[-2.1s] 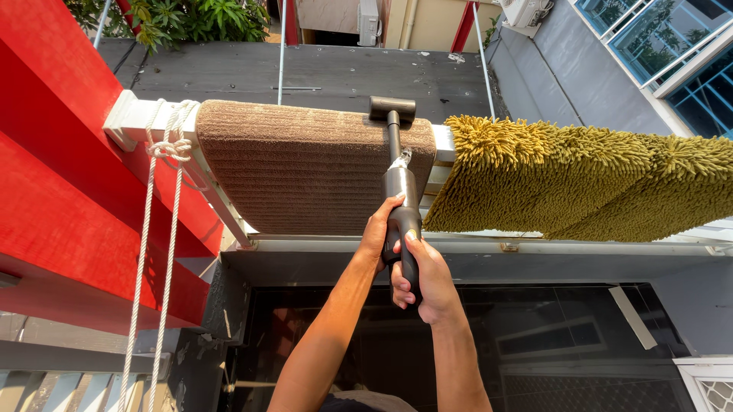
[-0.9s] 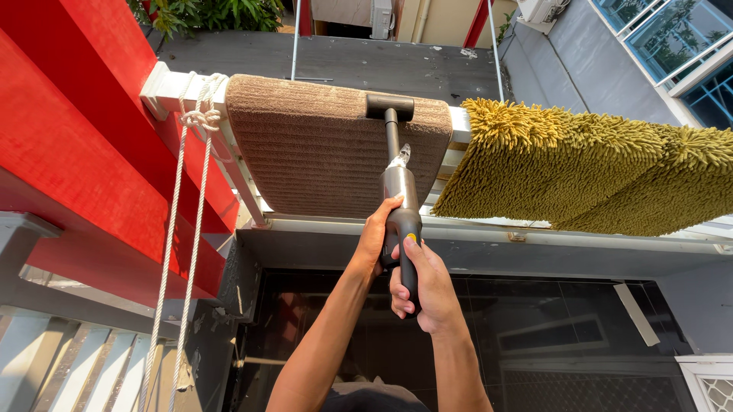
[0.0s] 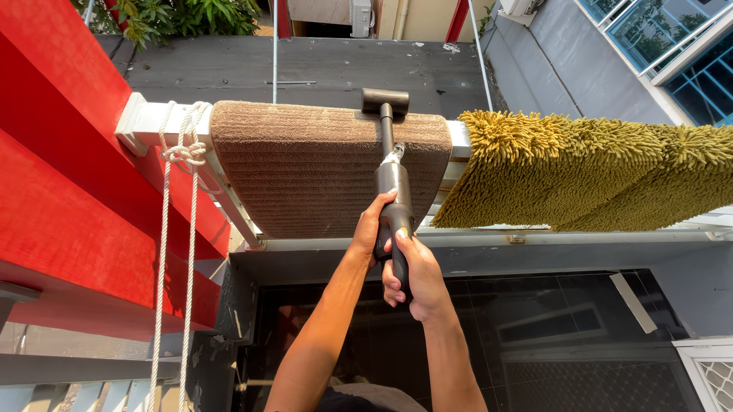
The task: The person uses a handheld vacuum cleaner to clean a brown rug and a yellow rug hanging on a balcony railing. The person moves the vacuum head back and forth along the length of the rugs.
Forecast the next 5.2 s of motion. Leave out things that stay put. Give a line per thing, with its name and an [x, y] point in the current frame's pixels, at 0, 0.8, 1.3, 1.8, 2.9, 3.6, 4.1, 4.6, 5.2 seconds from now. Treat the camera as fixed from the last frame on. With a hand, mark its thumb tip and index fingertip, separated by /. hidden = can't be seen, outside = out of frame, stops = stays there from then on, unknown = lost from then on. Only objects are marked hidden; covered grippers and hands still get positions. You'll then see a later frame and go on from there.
black and gray handheld vacuum cleaner: [393, 188] [392, 230] [377, 241] [355, 233] [334, 191] [333, 233] [315, 247] [308, 221] [308, 188]
left hand: [391, 190]/[404, 218] [389, 232]/[405, 254] [370, 251]/[385, 276] [349, 308]/[340, 313] [330, 257]/[344, 287] [332, 317]/[344, 346] [313, 346]/[327, 376] [305, 305]/[317, 336] [304, 260]/[313, 292]
right hand: [402, 232]/[389, 250] [401, 287]/[385, 303] [406, 287]/[399, 276] [386, 268]/[349, 264] [344, 190]/[321, 210] [344, 230]/[322, 247] [327, 241]/[304, 260] [318, 218]/[302, 236] [319, 187]/[303, 204]

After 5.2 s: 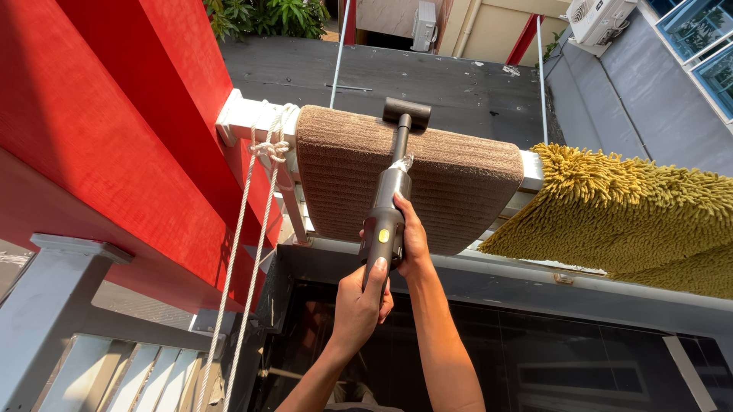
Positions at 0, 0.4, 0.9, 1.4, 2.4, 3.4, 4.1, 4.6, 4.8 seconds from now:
black and gray handheld vacuum cleaner: [391, 193] [389, 204] [380, 236] [355, 257] [344, 192] [325, 231] [298, 236] [309, 204] [311, 196]
left hand: [381, 262]/[383, 294] [379, 275]/[383, 309] [368, 321]/[372, 355] [339, 349]/[348, 384] [327, 262]/[335, 295] [303, 312]/[313, 345] [279, 323]/[292, 357] [287, 279]/[299, 313] [291, 268]/[304, 302]
right hand: [399, 194]/[375, 208] [398, 204]/[374, 217] [390, 235]/[363, 247] [366, 253]/[340, 264] [353, 193]/[334, 210] [336, 227]/[317, 239] [309, 235]/[294, 250] [322, 205]/[307, 221] [321, 196]/[304, 216]

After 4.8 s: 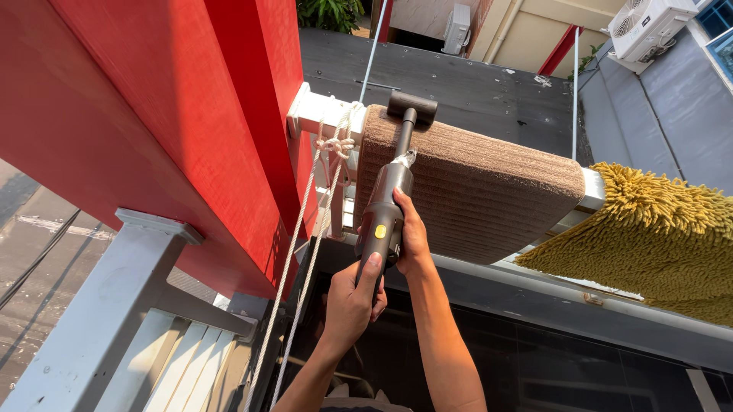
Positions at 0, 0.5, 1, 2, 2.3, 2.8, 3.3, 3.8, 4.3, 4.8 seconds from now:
black and gray handheld vacuum cleaner: [392, 188] [389, 181] [374, 207] [339, 213] [347, 197] [358, 175] [355, 181] [347, 213] [355, 226] [381, 206]
left hand: [373, 256]/[378, 291] [374, 243]/[378, 275] [353, 281]/[359, 314] [313, 293]/[323, 330] [326, 272]/[335, 306] [336, 241]/[343, 274] [331, 248]/[338, 283] [321, 293]/[331, 329] [328, 313]/[338, 350] [353, 279]/[360, 316]
right hand: [398, 189]/[373, 207] [396, 182]/[372, 198] [383, 206]/[361, 220] [348, 213]/[326, 228] [358, 197]/[340, 209] [367, 178]/[350, 191] [364, 184]/[344, 199] [356, 213]/[335, 228] [364, 226]/[341, 239] [389, 208]/[372, 217]

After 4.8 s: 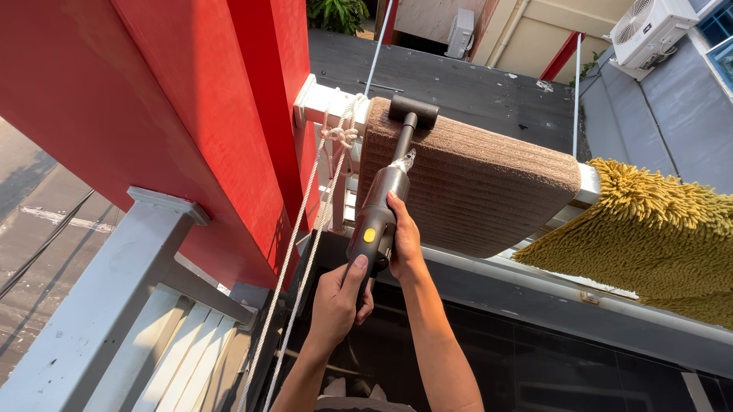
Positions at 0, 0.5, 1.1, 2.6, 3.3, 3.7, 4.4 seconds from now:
black and gray handheld vacuum cleaner: [386, 192] [393, 174] [394, 181] [412, 200] [423, 177] [423, 193] [424, 226]
left hand: [359, 259]/[364, 295] [372, 234]/[374, 268] [375, 244]/[378, 278] [391, 271]/[394, 306] [405, 237]/[406, 270] [408, 257]/[409, 291] [408, 306]/[409, 342]
right hand: [393, 195]/[376, 205] [400, 178]/[379, 192] [401, 183]/[377, 198] [417, 202]/[393, 213] [427, 181]/[400, 196] [428, 193]/[400, 208] [431, 228]/[400, 238]

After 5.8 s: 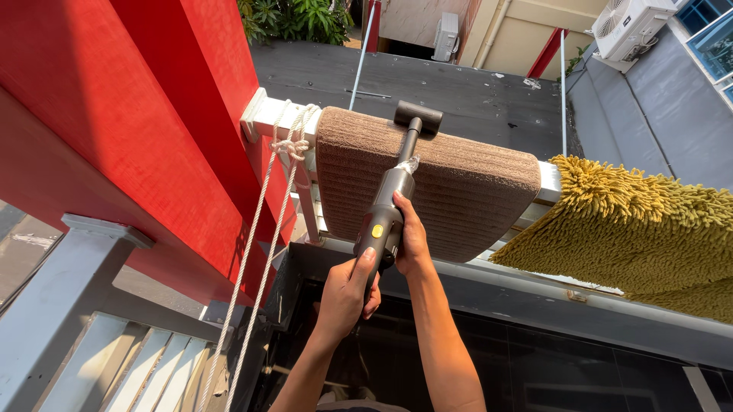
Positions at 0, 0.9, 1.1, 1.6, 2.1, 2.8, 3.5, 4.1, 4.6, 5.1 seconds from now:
black and gray handheld vacuum cleaner: [393, 192] [399, 212] [397, 226] [410, 248] [425, 231] [430, 204] [425, 222] [431, 242] [461, 249] [461, 227]
left hand: [368, 252]/[371, 287] [376, 279]/[382, 316] [376, 298]/[382, 336] [385, 333]/[391, 373] [406, 307]/[409, 344] [413, 267]/[414, 304] [404, 289]/[403, 326] [419, 321]/[419, 358] [452, 337]/[452, 374] [448, 298]/[450, 335]
right hand: [399, 194]/[380, 205] [404, 211]/[376, 223] [403, 224]/[377, 234] [415, 245]/[389, 251] [429, 227]/[403, 236] [434, 200]/[409, 212] [431, 218]/[406, 227] [437, 238]/[408, 244] [463, 246]/[434, 253] [463, 223]/[436, 232]

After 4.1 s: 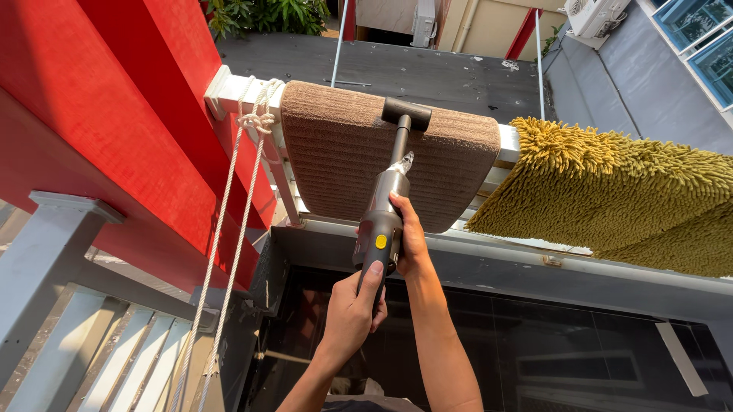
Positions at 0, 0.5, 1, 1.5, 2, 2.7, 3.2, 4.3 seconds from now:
black and gray handheld vacuum cleaner: [388, 196] [416, 200] [418, 182] [418, 163] [418, 165] [425, 199] [469, 200] [463, 163]
left hand: [376, 265]/[380, 300] [406, 275]/[410, 312] [404, 244]/[409, 279] [401, 215]/[407, 251] [400, 218]/[408, 254] [414, 268]/[419, 302] [487, 308]/[473, 321] [480, 232]/[469, 258]
right hand: [395, 193]/[373, 206] [420, 199]/[398, 212] [421, 180]/[400, 195] [421, 162]/[401, 177] [424, 163]/[401, 179] [432, 195]/[405, 211] [479, 193]/[441, 209] [471, 158]/[443, 175]

